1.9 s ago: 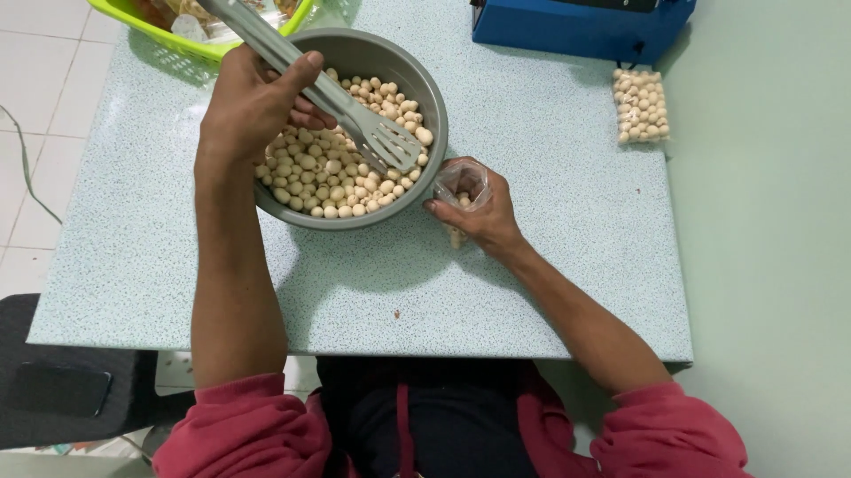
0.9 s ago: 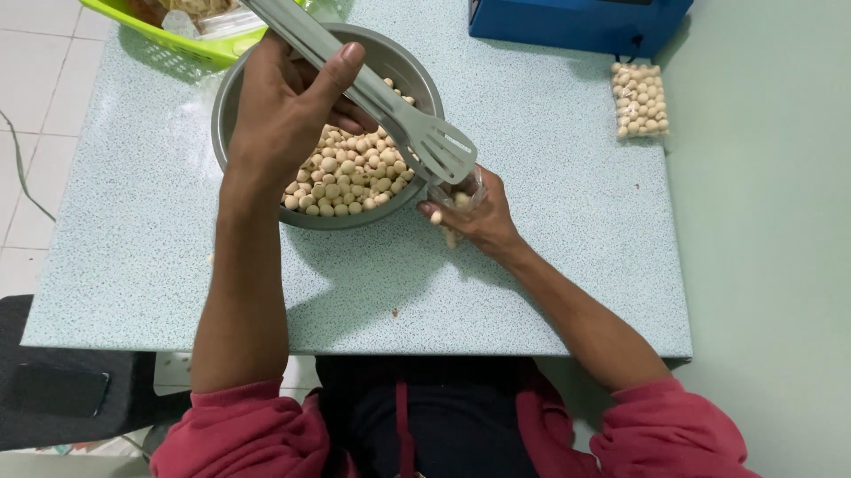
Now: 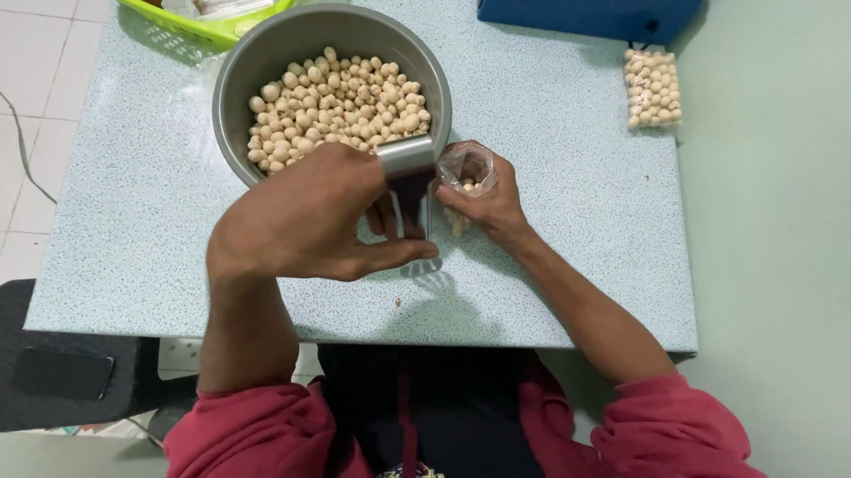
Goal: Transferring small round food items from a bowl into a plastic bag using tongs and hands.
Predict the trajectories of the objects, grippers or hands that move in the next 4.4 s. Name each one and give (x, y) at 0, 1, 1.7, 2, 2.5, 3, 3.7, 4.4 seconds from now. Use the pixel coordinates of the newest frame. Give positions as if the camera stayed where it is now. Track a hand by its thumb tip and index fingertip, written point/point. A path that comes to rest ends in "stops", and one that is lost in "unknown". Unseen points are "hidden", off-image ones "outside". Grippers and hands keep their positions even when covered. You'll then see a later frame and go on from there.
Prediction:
metal tongs: (411, 199) (319, 85) (268, 42) (297, 61) (296, 64) (295, 55) (353, 64) (290, 49)
left hand: (437, 259)/(429, 209) (386, 109)/(339, 65) (258, 0)/outside (292, 26)/(271, 37) (291, 35)/(264, 49) (283, 21)/(252, 47) (356, 43)/(334, 47) (287, 18)/(267, 33)

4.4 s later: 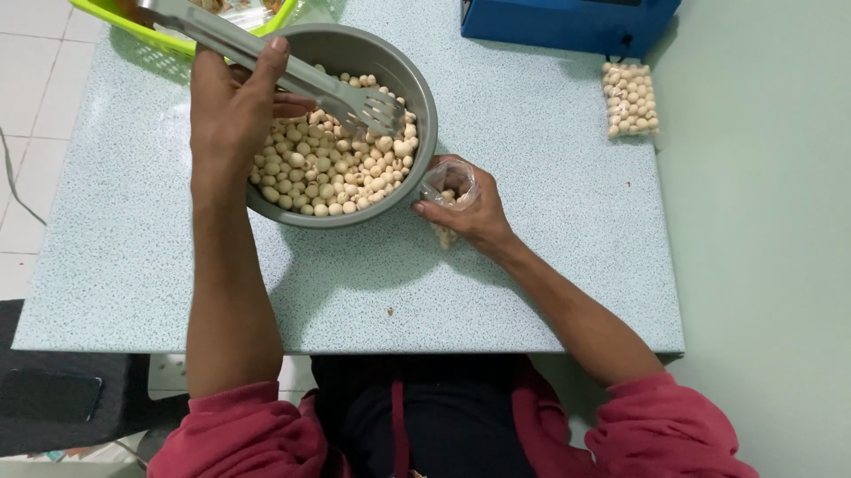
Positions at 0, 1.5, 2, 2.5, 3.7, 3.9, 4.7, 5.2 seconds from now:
metal tongs: (282, 69) (312, 81) (348, 88) (334, 81) (306, 61) (302, 70) (295, 83) (300, 87)
left hand: (279, 40)/(260, 54) (299, 47)/(294, 67) (339, 61)/(323, 70) (308, 45)/(296, 53) (269, 22)/(236, 22) (271, 21)/(240, 24) (284, 51)/(261, 63) (298, 59)/(296, 83)
right hand: (419, 211)/(426, 173) (417, 211)/(425, 181) (417, 209)/(420, 181) (418, 205)/(430, 172) (415, 177)/(426, 164) (422, 193)/(437, 165) (428, 214)/(433, 168) (426, 203)/(435, 178)

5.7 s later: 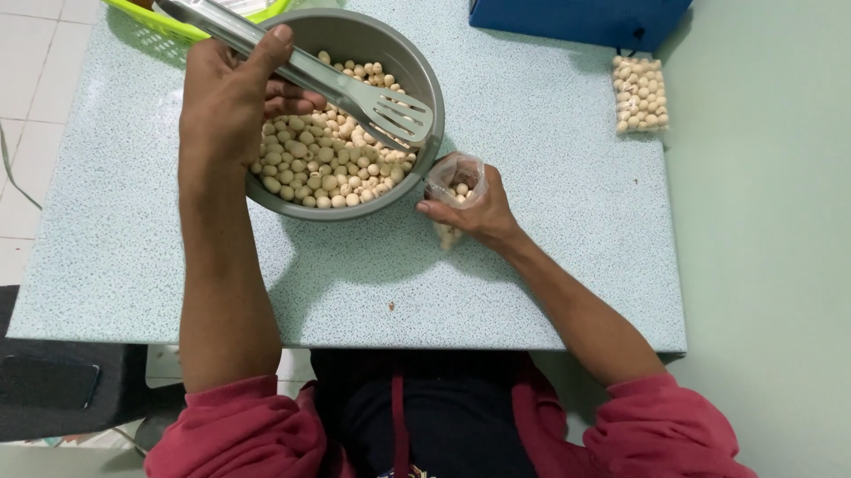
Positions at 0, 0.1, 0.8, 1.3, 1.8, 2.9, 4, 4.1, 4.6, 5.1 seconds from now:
metal tongs: (299, 66) (307, 71) (331, 60) (320, 139) (344, 178) stops
open clear plastic bag of round snacks: (455, 193) (453, 194) (455, 191) (490, 170) (493, 167) (493, 154) (483, 154) stops
left hand: (287, 31)/(272, 51) (291, 33)/(276, 52) (328, 33)/(307, 31) (361, 146)/(311, 122) (333, 291)/(343, 167) (476, 181)/(479, 182) (485, 190)/(480, 194) (481, 185)/(480, 194) (481, 190)/(475, 199) (488, 190)/(475, 212)
right hand: (421, 207)/(430, 180) (420, 210)/(426, 180) (421, 207)/(429, 170) (478, 134)/(469, 134) (487, 130)/(474, 135) (492, 137)/(479, 112) (470, 165)/(471, 121) (468, 164)/(469, 124) (471, 164)/(466, 131) (471, 161)/(463, 132)

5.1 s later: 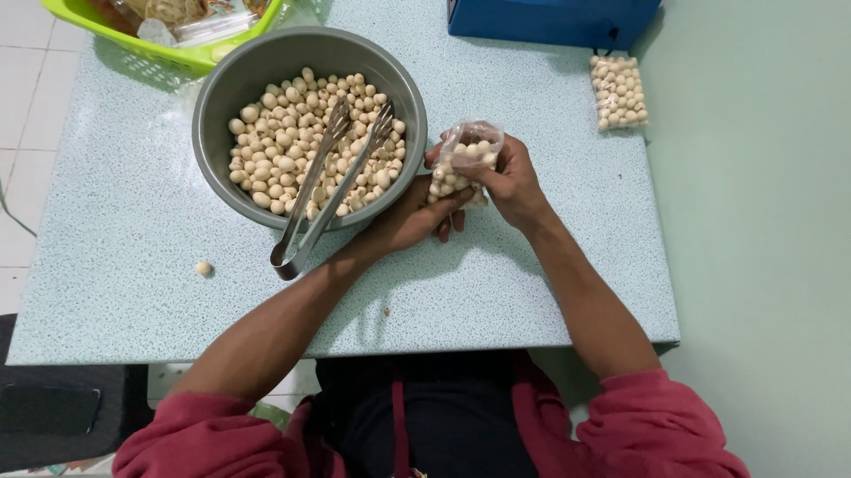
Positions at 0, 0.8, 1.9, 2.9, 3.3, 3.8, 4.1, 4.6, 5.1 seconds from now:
open clear plastic bag of round snacks: (464, 163) (466, 165) (465, 169) (462, 172) (465, 173) (466, 171) (467, 172) (464, 173) (469, 182)
left hand: (474, 193)/(464, 216) (479, 198)/(465, 213) (474, 200)/(475, 191) (474, 200)/(469, 200) (474, 203)/(471, 200) (481, 217)/(472, 203) (476, 197)/(470, 201) (482, 206)/(472, 201) (484, 209)/(475, 198)
right hand: (456, 167)/(447, 139) (458, 166)/(447, 142) (454, 164)/(447, 146) (458, 162)/(447, 147) (461, 152)/(449, 145) stops

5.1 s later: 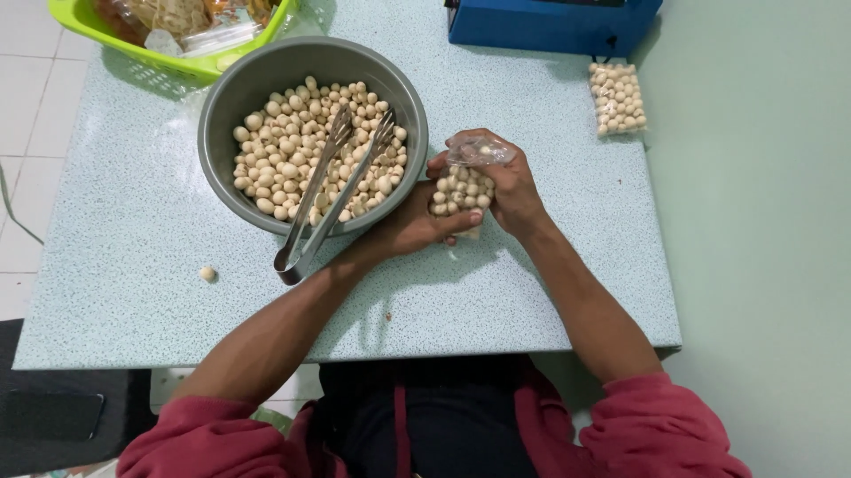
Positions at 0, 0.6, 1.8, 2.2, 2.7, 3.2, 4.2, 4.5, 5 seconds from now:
right hand: (464, 153)/(447, 142) (462, 156)/(446, 144) (464, 151)/(447, 143) (465, 151)/(446, 146) (469, 150)/(451, 143) (471, 149)/(454, 138) (476, 144)/(459, 136) (460, 166)/(442, 143) (452, 176)/(440, 144)

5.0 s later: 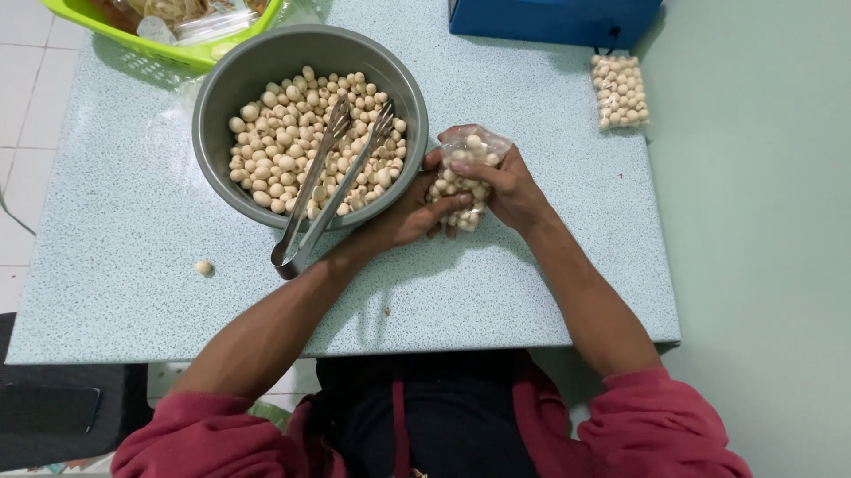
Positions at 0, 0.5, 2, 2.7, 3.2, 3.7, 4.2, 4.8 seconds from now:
left hand: (473, 197)/(473, 194) (477, 201)/(466, 198) (481, 204)/(473, 205) (477, 198)/(472, 200) (468, 179)/(468, 197) (481, 192)/(473, 188) (482, 204)/(475, 196) (475, 201)/(475, 182)
right hand: (453, 171)/(441, 138) (461, 157)/(448, 138) (471, 144)/(453, 140) (471, 142)/(453, 137) (470, 150)/(449, 144) (458, 158)/(442, 143) stops

